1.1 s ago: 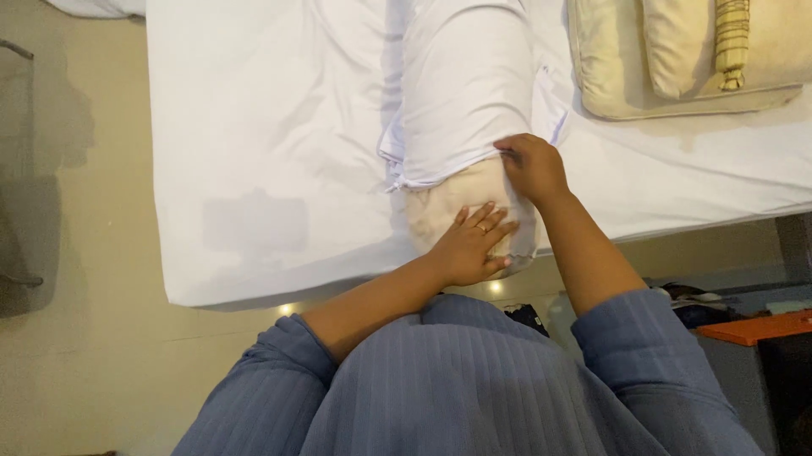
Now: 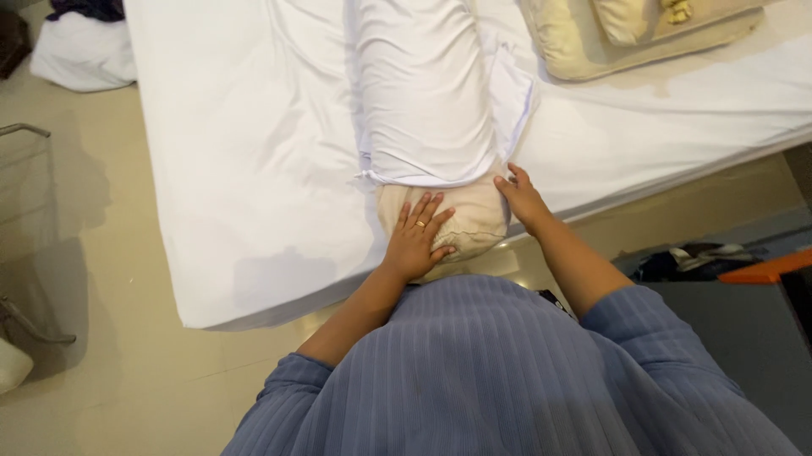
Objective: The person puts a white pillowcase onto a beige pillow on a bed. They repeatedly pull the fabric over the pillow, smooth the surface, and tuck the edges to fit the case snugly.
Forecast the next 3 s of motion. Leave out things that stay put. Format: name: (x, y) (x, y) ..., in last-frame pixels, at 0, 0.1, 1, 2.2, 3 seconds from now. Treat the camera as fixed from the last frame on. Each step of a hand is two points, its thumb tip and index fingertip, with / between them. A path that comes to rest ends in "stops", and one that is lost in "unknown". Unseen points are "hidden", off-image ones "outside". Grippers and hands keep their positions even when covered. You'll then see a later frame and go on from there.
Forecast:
beige bolster pillow: (454, 218) (452, 219) (310, 203) (314, 214) (272, 220)
white bolster pillowcase: (422, 89) (424, 86) (282, 58) (279, 98) (258, 93)
left hand: (456, 251)/(453, 209) (454, 252)/(451, 212) (327, 254)/(296, 207) (285, 254)/(267, 228) (288, 247)/(279, 221)
right hand: (494, 177)/(507, 168) (475, 182)/(490, 168) (301, 147)/(290, 140) (355, 149)/(342, 142) (292, 193)/(298, 186)

